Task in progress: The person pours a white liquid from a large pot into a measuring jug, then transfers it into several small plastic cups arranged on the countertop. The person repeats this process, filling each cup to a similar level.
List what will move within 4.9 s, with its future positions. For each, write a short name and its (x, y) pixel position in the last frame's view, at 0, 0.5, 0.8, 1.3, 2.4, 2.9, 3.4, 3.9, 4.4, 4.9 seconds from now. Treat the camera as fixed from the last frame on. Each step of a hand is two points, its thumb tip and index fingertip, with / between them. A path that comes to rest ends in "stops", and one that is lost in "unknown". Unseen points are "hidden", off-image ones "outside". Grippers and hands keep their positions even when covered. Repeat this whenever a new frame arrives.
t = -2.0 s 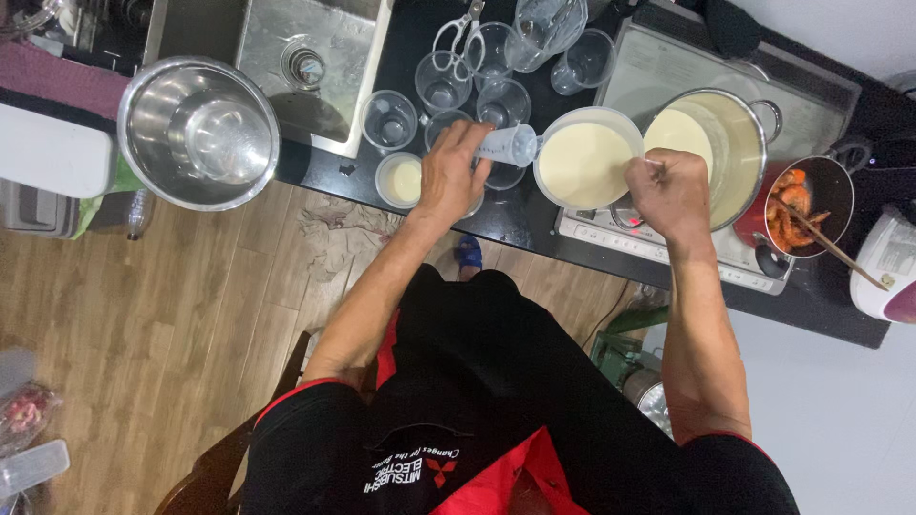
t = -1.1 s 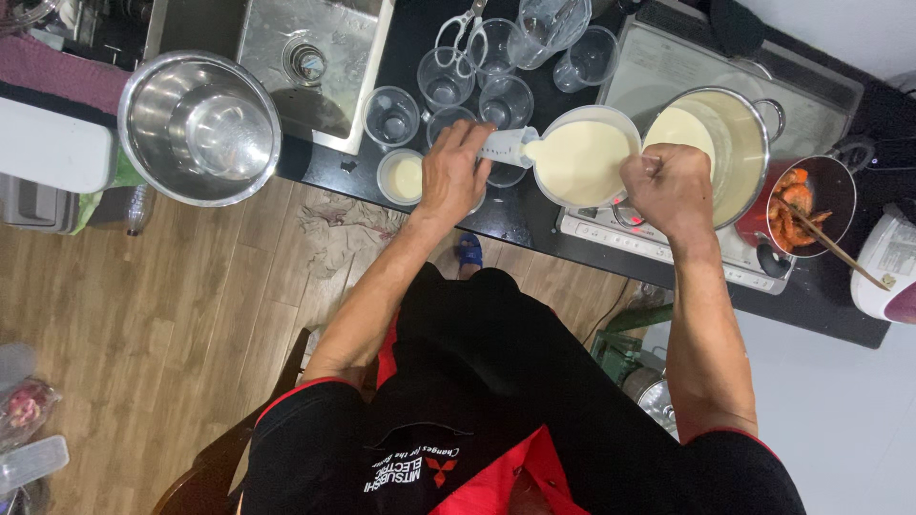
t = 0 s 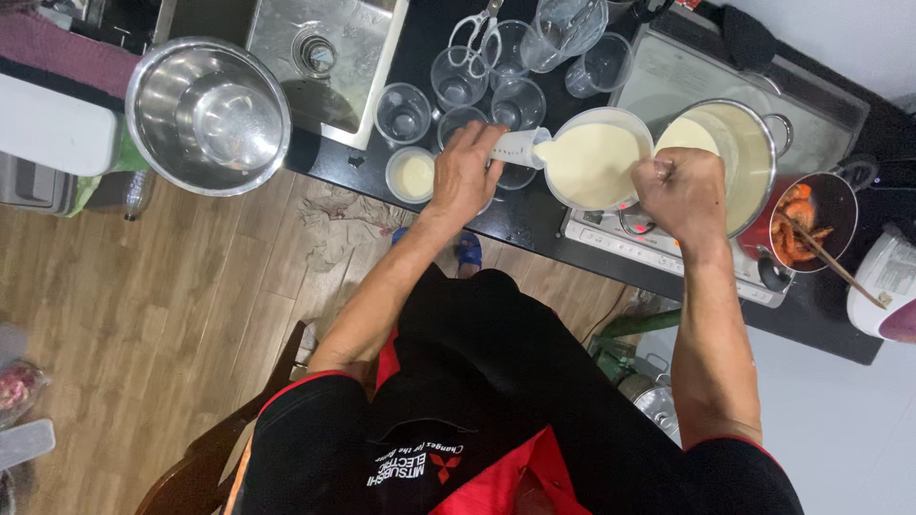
plastic measuring jug: (598, 159) (597, 159) (598, 158) (600, 154) (601, 149) (600, 148) (599, 144) (599, 141) (603, 143) (605, 133)
left hand: (499, 160)/(504, 127) (498, 162)/(503, 129) (499, 162)/(504, 129) (500, 160)/(504, 128) (506, 161)/(506, 133) (508, 160)/(505, 134) stops
right hand: (648, 166)/(651, 189) (650, 164)/(659, 183) (650, 161)/(660, 176) (652, 158)/(661, 171) (657, 151)/(664, 163) (657, 148)/(663, 158) (657, 144)/(667, 156) (658, 142)/(669, 158) (658, 147)/(651, 161) (639, 161)/(629, 171)

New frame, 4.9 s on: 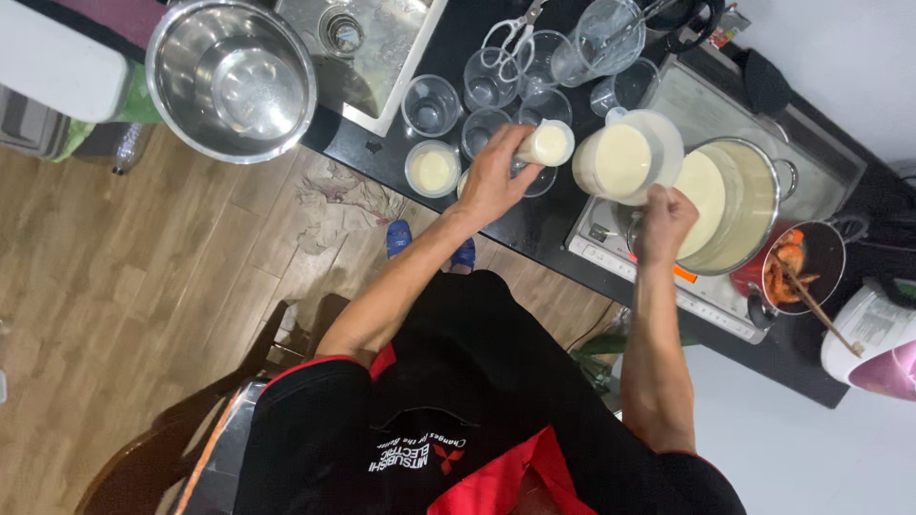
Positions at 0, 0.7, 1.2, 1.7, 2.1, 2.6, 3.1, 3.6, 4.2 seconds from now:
plastic measuring jug: (630, 156) (597, 161) (605, 152) stops
plastic graduated cylinder: (545, 145) (532, 151) (541, 151) (538, 149) (564, 149) (559, 148) (530, 154) (525, 165) (525, 172)
small clear plastic cup: (431, 106) (431, 106) (431, 106) (431, 106) (431, 106) (442, 94) (499, 114) (490, 99) (494, 107)
left hand: (539, 163)/(535, 131) (531, 168)/(525, 136) (538, 171)/(534, 138) (525, 172)/(529, 130) (429, 102)/(407, 79) (422, 78)/(421, 73) (480, 100)/(488, 77) (494, 125)/(510, 90) (496, 129)/(510, 100)
right hand: (655, 188)/(644, 197) (598, 192)/(586, 198) (551, 194)/(582, 164) (515, 160)/(535, 143) (536, 159)/(556, 142) (532, 163)/(548, 145) (511, 174)/(525, 146) (512, 187)/(524, 157) (511, 190)/(527, 169)

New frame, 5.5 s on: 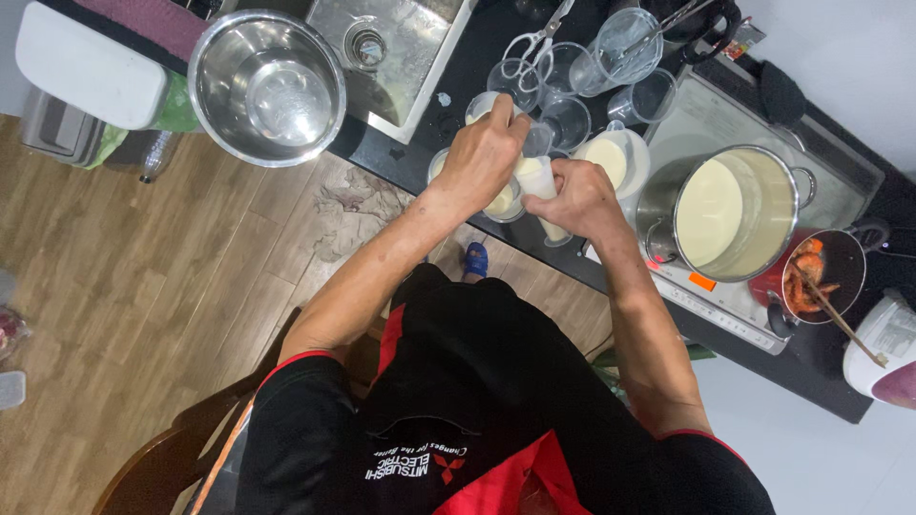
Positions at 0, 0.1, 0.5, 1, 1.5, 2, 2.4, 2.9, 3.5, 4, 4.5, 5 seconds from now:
plastic graduated cylinder: (540, 183) (539, 183) (540, 182) (541, 180) (541, 175) (535, 164) (535, 141) (573, 155) (564, 168) (545, 171) (547, 155) (543, 158)
small clear plastic cup: (505, 124) (504, 124) (505, 125) (505, 127) (508, 133) (505, 137) (484, 110) (452, 102) (449, 117) stops
left hand: (509, 143)/(518, 121) (509, 144)/(518, 123) (507, 146)/(516, 124) (507, 147)/(515, 126) (505, 147)/(514, 127) (493, 122)/(491, 119) (468, 83)/(470, 80) (434, 84)/(433, 78) (434, 100)/(411, 74) (545, 201)/(545, 162) (548, 185)/(544, 142) (542, 183)/(540, 145)
right hand: (528, 202)/(545, 187) (529, 202)/(544, 187) (530, 201)/(544, 184) (533, 201)/(544, 182) (530, 194)/(556, 184) (528, 186)/(531, 166) (518, 168)/(523, 136) (545, 175)/(561, 141) (540, 189)/(558, 157) (551, 208)/(580, 186) (600, 200)/(592, 219) (600, 200)/(588, 206)

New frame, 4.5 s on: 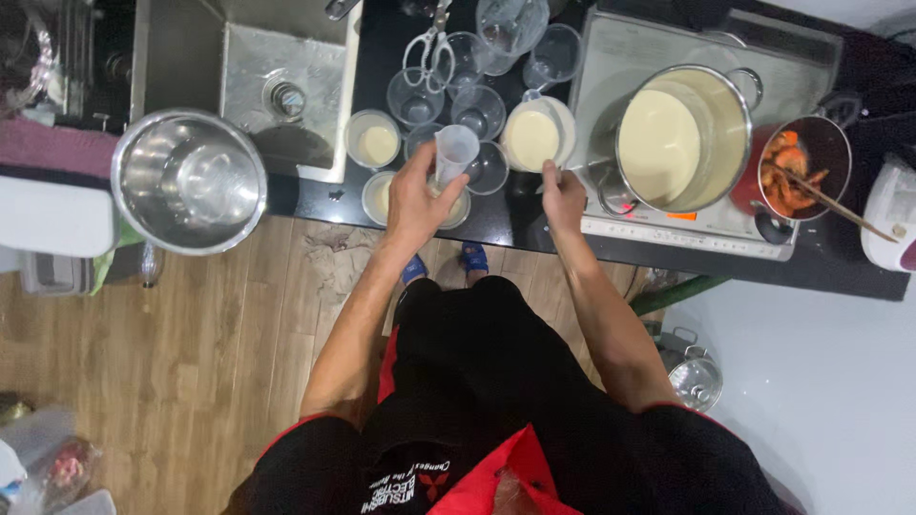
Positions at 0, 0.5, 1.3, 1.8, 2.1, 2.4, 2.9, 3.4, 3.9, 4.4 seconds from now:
plastic measuring jug: (538, 134) (539, 135) (580, 138) (557, 152) (555, 155) (552, 156) (549, 159) stops
plastic graduated cylinder: (454, 152) (455, 154) (465, 149) (470, 152) (470, 155) stops
right hand: (548, 165)/(549, 186) (550, 165)/(541, 174) (626, 152)/(615, 150) (607, 156)/(611, 168) (601, 159)/(602, 168) (599, 158)/(605, 166) (594, 157)/(603, 164) (591, 154)/(600, 164) stops

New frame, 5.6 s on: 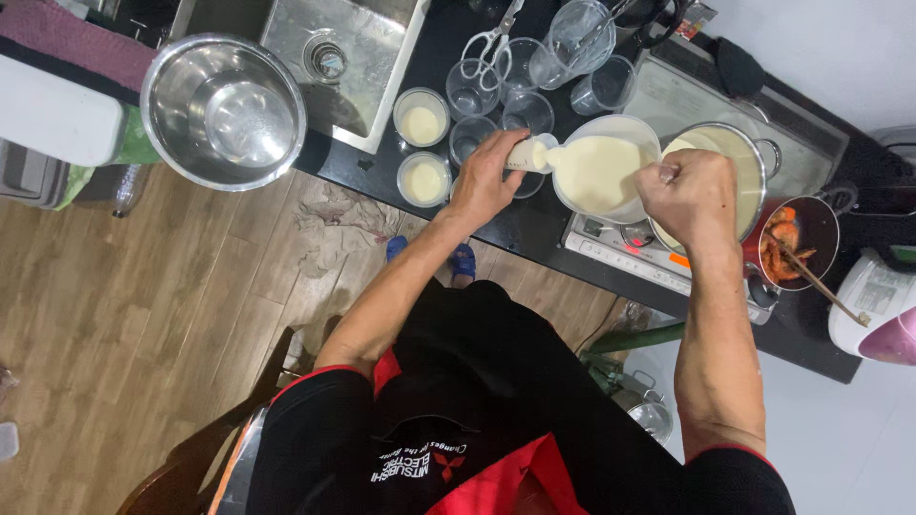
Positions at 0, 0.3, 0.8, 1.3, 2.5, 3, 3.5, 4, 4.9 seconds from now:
plastic measuring jug: (607, 169) (608, 168) (609, 166) (610, 166) (585, 157) (590, 142) stops
plastic graduated cylinder: (531, 154) (531, 153) (532, 151) (532, 148) (519, 148) (548, 169) (566, 166) (588, 176) (557, 160)
small clear plastic cup: (472, 87) (472, 87) (472, 87) (472, 87) (472, 87) (472, 87) (472, 87) (465, 96) (522, 125)
left hand: (520, 169)/(525, 131) (524, 168)/(526, 131) (527, 168)/(527, 132) (531, 165)/(528, 130) (521, 167)/(516, 128) (539, 186)/(545, 143) (478, 113)/(468, 81) (442, 79)/(443, 70) (512, 108)/(509, 104)
right hand: (655, 171)/(663, 182) (657, 168)/(666, 177) (657, 168)/(665, 177) (656, 180)/(656, 197) (582, 188)/(577, 203) (534, 182)/(560, 147) (552, 180)/(579, 154) (569, 187)/(597, 160) (540, 174)/(564, 145)

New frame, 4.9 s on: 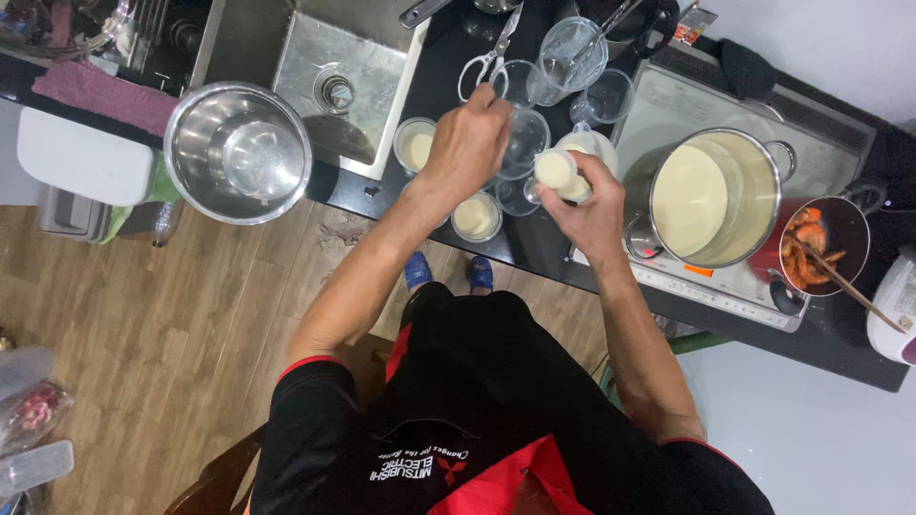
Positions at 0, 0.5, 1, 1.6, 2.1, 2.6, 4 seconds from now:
left hand: (506, 124)/(502, 121) (513, 137)/(511, 130) (518, 144)/(516, 136) stops

